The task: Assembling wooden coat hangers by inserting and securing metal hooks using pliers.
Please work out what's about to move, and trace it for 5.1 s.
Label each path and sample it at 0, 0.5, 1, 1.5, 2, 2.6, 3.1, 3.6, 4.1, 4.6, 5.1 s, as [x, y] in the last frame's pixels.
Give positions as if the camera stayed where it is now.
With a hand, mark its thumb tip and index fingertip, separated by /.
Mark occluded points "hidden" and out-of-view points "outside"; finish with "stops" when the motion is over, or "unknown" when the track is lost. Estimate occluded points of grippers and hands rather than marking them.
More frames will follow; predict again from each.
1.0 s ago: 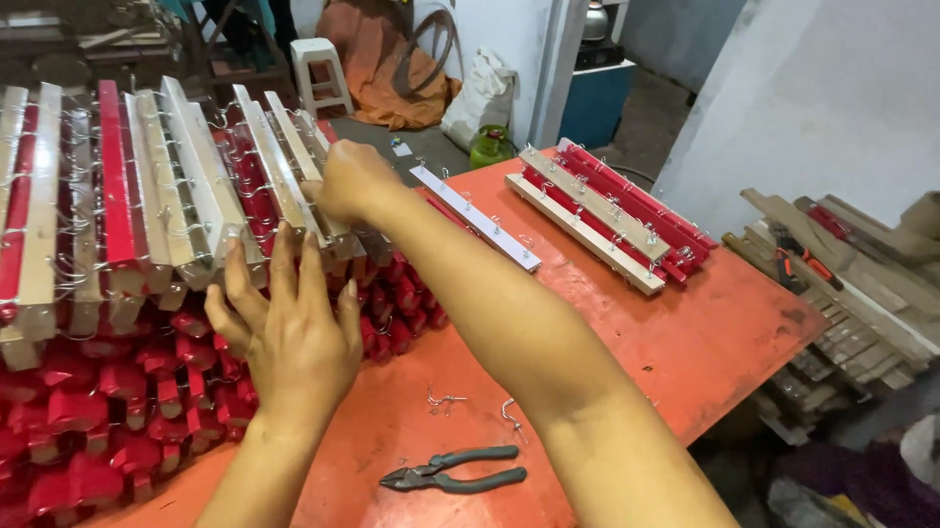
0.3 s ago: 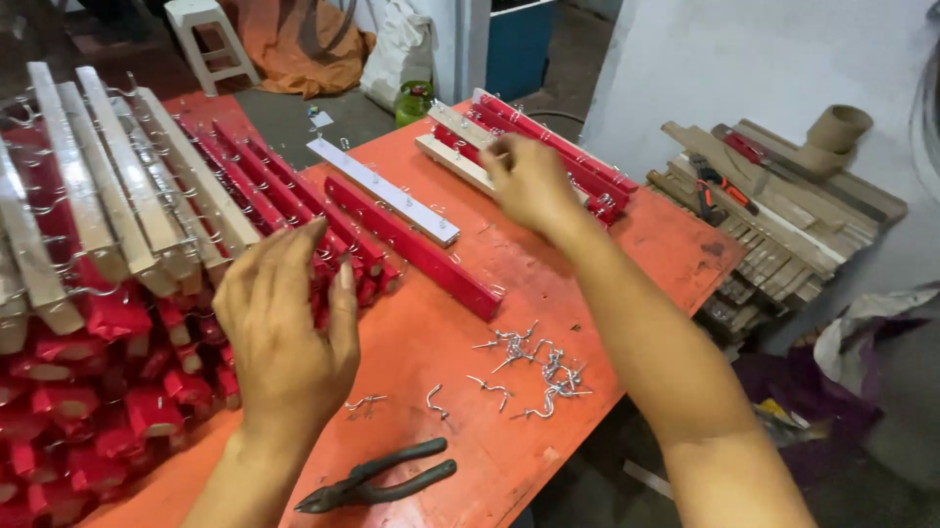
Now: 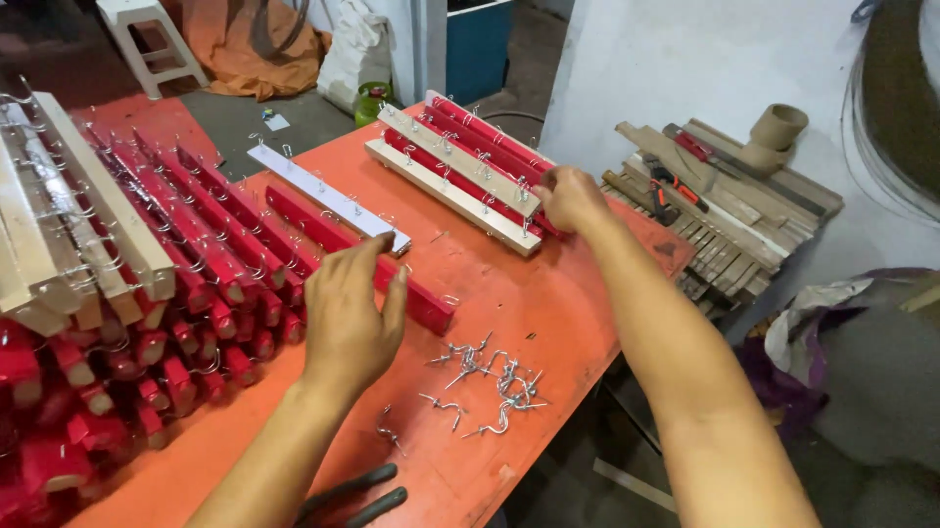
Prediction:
light wooden hanger bar with metal hooks: [457, 158] [461, 156] [464, 140] [364, 315] [305, 482] outside outside outside outside outside outside
left hand: [400, 274]/[390, 239] [465, 270]/[459, 250] [455, 258]/[449, 244] [362, 340]/[369, 319] outside outside outside outside outside outside outside
right hand: [536, 189]/[544, 186] [520, 204]/[533, 206] [526, 178]/[529, 193] [396, 494]/[405, 458] [403, 358]/[360, 365] outside [228, 459]/[201, 439] [213, 475]/[221, 460] [162, 477]/outside [137, 476]/outside outside

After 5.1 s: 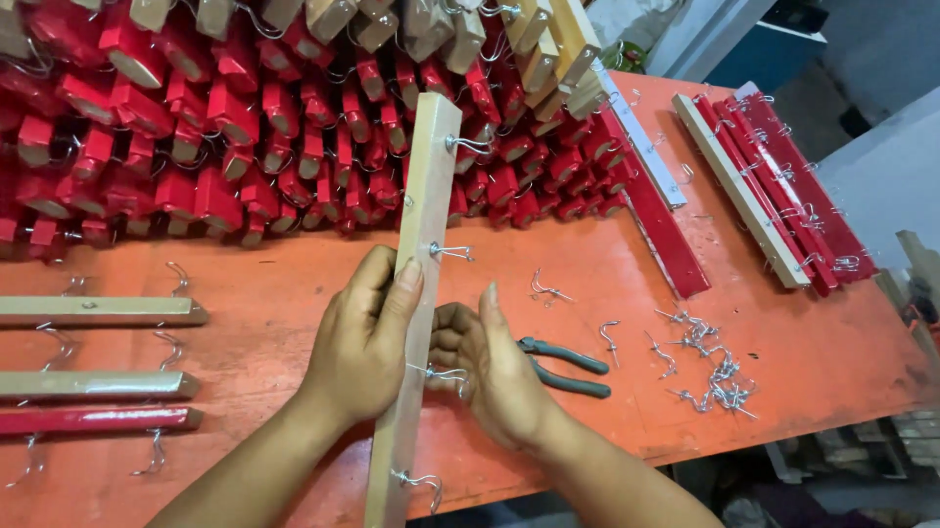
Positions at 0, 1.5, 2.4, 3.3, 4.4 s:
light wooden hanger bar with metal hooks: [410, 326] [407, 322] [400, 282] [328, 265] [298, 259]
left hand: [412, 268]/[405, 304] [393, 272]/[392, 307] [378, 254]/[382, 289] [282, 223]/[319, 224] [230, 235]/[280, 208]
right hand: [495, 287]/[421, 330] [446, 297]/[448, 364] [473, 341]/[409, 362] [422, 360]/[402, 423] [487, 385]/[439, 427]

